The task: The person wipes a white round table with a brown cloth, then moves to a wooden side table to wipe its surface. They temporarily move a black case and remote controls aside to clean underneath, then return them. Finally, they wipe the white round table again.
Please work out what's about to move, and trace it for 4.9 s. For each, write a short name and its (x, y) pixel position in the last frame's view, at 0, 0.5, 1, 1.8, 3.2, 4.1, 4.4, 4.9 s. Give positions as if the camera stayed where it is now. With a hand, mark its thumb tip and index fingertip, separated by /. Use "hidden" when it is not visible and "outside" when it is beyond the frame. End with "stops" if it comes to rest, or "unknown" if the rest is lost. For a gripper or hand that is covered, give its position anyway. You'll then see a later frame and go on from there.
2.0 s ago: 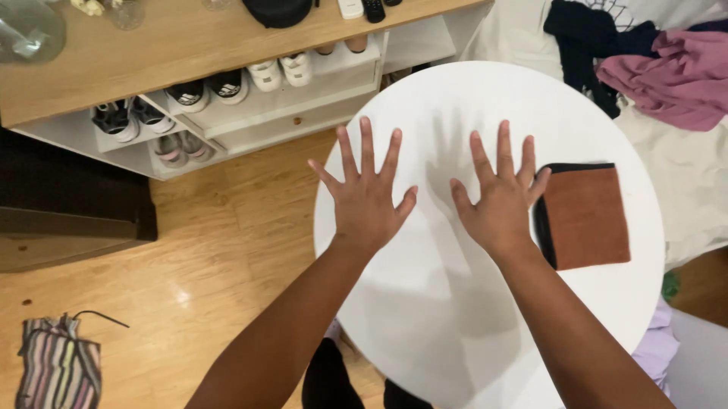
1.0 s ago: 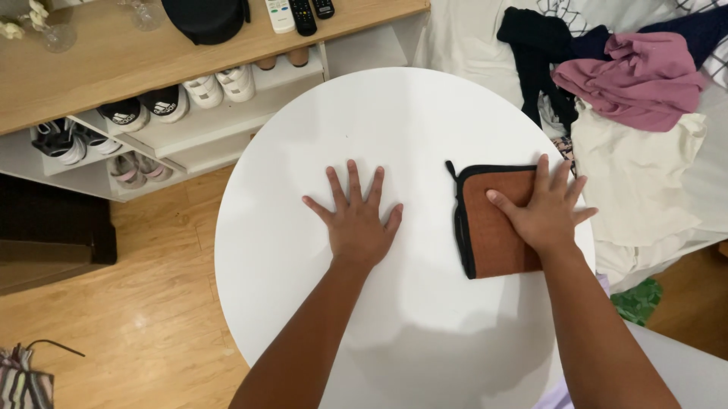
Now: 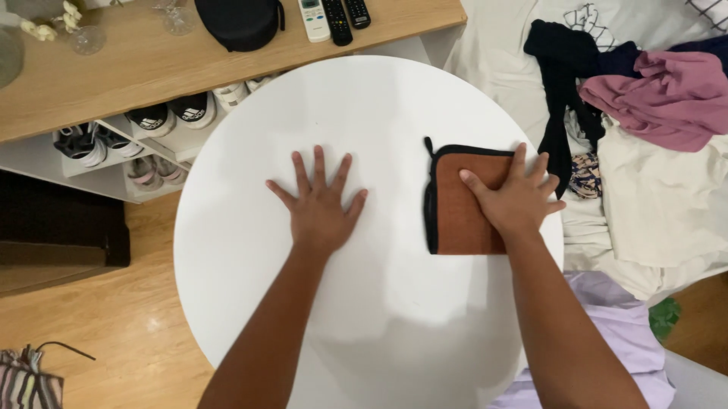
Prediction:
brown cloth with black trim: (474, 201) (414, 180) (327, 174) (284, 173) (276, 170) (267, 163) (266, 162) (166, 140)
left hand: (365, 192)/(347, 156) (312, 170)/(297, 136) (284, 157)/(261, 134) (273, 166)/(244, 131) (257, 164)/(248, 138) (242, 162)/(252, 155) (243, 162)/(245, 144) (152, 163)/(139, 115)
right hand: (461, 177)/(525, 145) (402, 155)/(461, 126) (318, 146)/(354, 118) (274, 148)/(295, 112) (289, 141)/(318, 145) (279, 136)/(307, 138) (286, 135)/(311, 131) (197, 148)/(219, 111)

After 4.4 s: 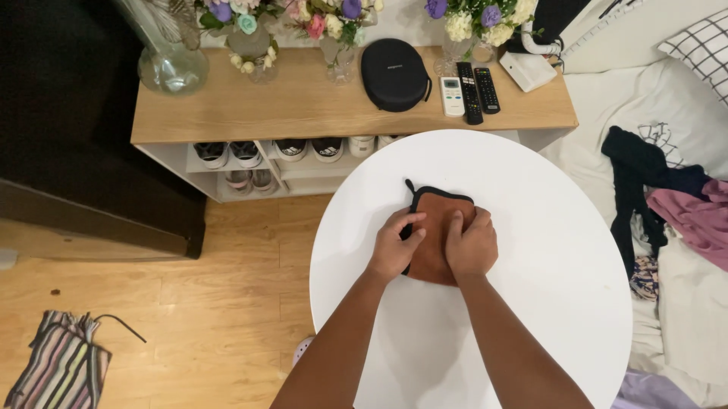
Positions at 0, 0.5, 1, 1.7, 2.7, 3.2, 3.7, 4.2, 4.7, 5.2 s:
brown cloth with black trim: (438, 235) (380, 204) (299, 179) (287, 140) (309, 121) (289, 126) (332, 118) (308, 117) (310, 89) (315, 94)
left hand: (422, 232)/(425, 216) (360, 220)/(362, 179) (290, 197)/(293, 147) (268, 165)/(258, 120) (239, 155)/(236, 133) (235, 146)/(237, 128) (238, 139)/(239, 121) (236, 133)/(237, 117) (239, 131)/(241, 115) (238, 129)/(237, 108)
right hand: (457, 214)/(474, 214) (397, 215)/(422, 188) (300, 181)/(329, 165) (292, 143)/(306, 122) (312, 130)/(325, 111) (270, 143)/(271, 118) (318, 131)/(320, 108) (296, 136)/(300, 118) (306, 116)/(303, 84) (293, 121)/(301, 101)

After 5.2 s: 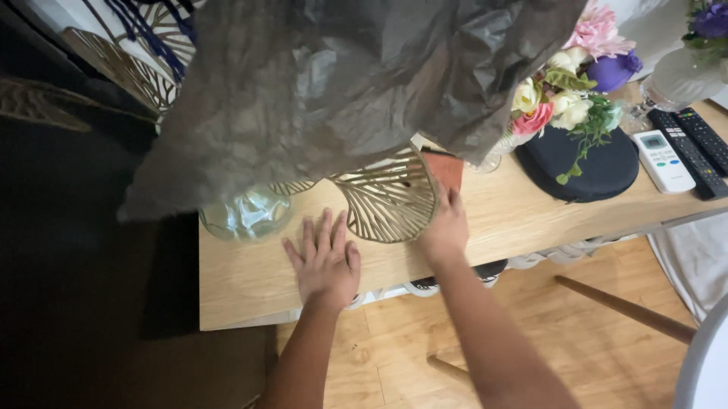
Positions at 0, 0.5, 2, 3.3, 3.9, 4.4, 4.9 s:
brown cloth with black trim: (444, 174) (394, 218) (381, 225) (326, 184) (312, 236) (381, 237) (455, 171)
left hand: (352, 245)/(341, 212) (349, 247)/(339, 215) (341, 259)/(335, 228) (310, 268)/(301, 225) (282, 252)/(278, 243) (357, 271)/(356, 236) (428, 239)/(428, 207)
right hand: (415, 215)/(420, 185) (394, 257)/(391, 222) (390, 261)/(368, 234) (307, 221)/(306, 188) (316, 278)/(300, 248) (393, 276)/(372, 256) (450, 198)/(442, 175)

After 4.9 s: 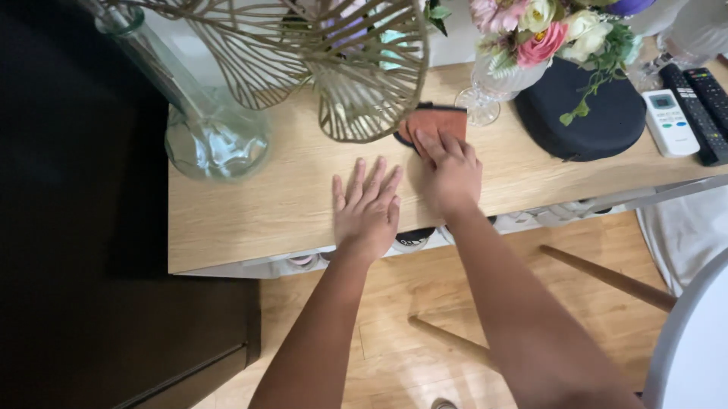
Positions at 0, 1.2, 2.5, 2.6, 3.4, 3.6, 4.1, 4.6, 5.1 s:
brown cloth with black trim: (435, 130) (454, 150) (504, 141) (481, 151) (504, 155) (500, 155) (663, 111) (642, 100) (636, 104)
black oval zip case: (581, 111) (581, 111) (581, 111) (581, 111) (581, 111) (581, 111) (581, 111) (581, 111) (592, 92)
left hand: (396, 201)/(399, 166) (439, 197)/(407, 156) (478, 195)/(447, 151) (480, 195)/(447, 150) (478, 198)/(434, 153) (480, 198)/(431, 151) (477, 191)/(433, 143) (577, 148)/(539, 129) (583, 131)/(532, 114)
right hand: (428, 160)/(420, 134) (450, 192)/(440, 162) (501, 181)/(484, 153) (485, 191)/(467, 163) (501, 194)/(483, 168) (505, 200)/(484, 169) (681, 139)/(657, 118) (630, 124)/(650, 99) (629, 117)/(638, 99)

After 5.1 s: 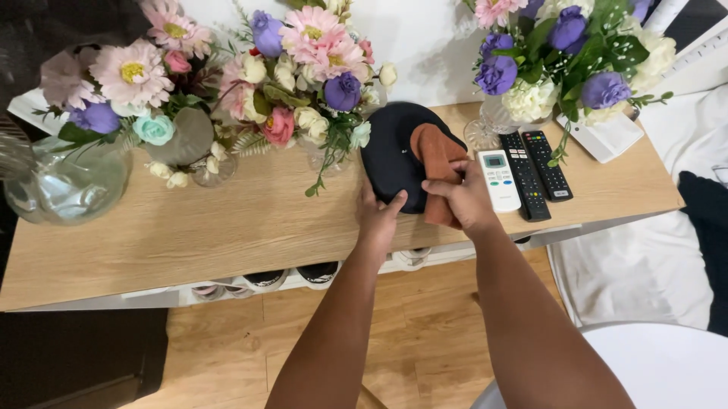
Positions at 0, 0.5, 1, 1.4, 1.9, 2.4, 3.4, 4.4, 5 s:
brown cloth with black trim: (440, 170) (442, 180) (432, 229) (391, 243) (332, 231) (363, 231) (430, 141) (426, 185) (417, 184)
black oval zip case: (409, 156) (411, 167) (400, 204) (355, 223) (275, 219) (268, 211) stops
left hand: (405, 191)/(368, 171) (399, 206)/(366, 186) (371, 225)/(352, 210) (334, 237)/(306, 239) (260, 243)/(237, 255) (304, 264)/(283, 241) (370, 209)/(370, 173) (373, 208)/(377, 175) (370, 214)/(377, 174)
right hand: (427, 184)/(449, 164) (437, 180)/(449, 174) (421, 218)/(427, 217) (377, 237)/(389, 236) (324, 246)/(334, 212) (373, 245)/(368, 216) (430, 172)/(420, 135) (434, 238)/(421, 188) (428, 225)/(407, 194)

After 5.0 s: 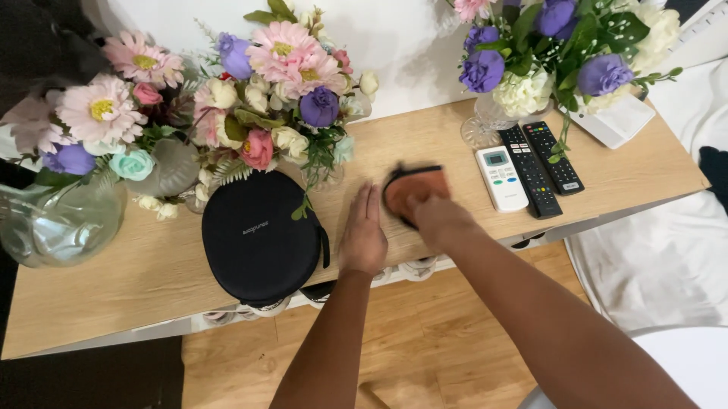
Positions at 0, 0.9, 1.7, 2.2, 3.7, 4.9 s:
brown cloth with black trim: (416, 193) (386, 166) (417, 175) (422, 182) (480, 195) (455, 202)
left hand: (369, 229)/(374, 186) (369, 224)/(368, 185) (384, 212)/(368, 177) (386, 213)/(377, 179) (393, 216)/(388, 185) (437, 234)/(435, 194)
right hand: (431, 236)/(407, 204) (402, 214)/(403, 169) (428, 218)/(418, 188) (431, 225)/(415, 180) (512, 220)/(511, 192) (472, 227)/(478, 197)

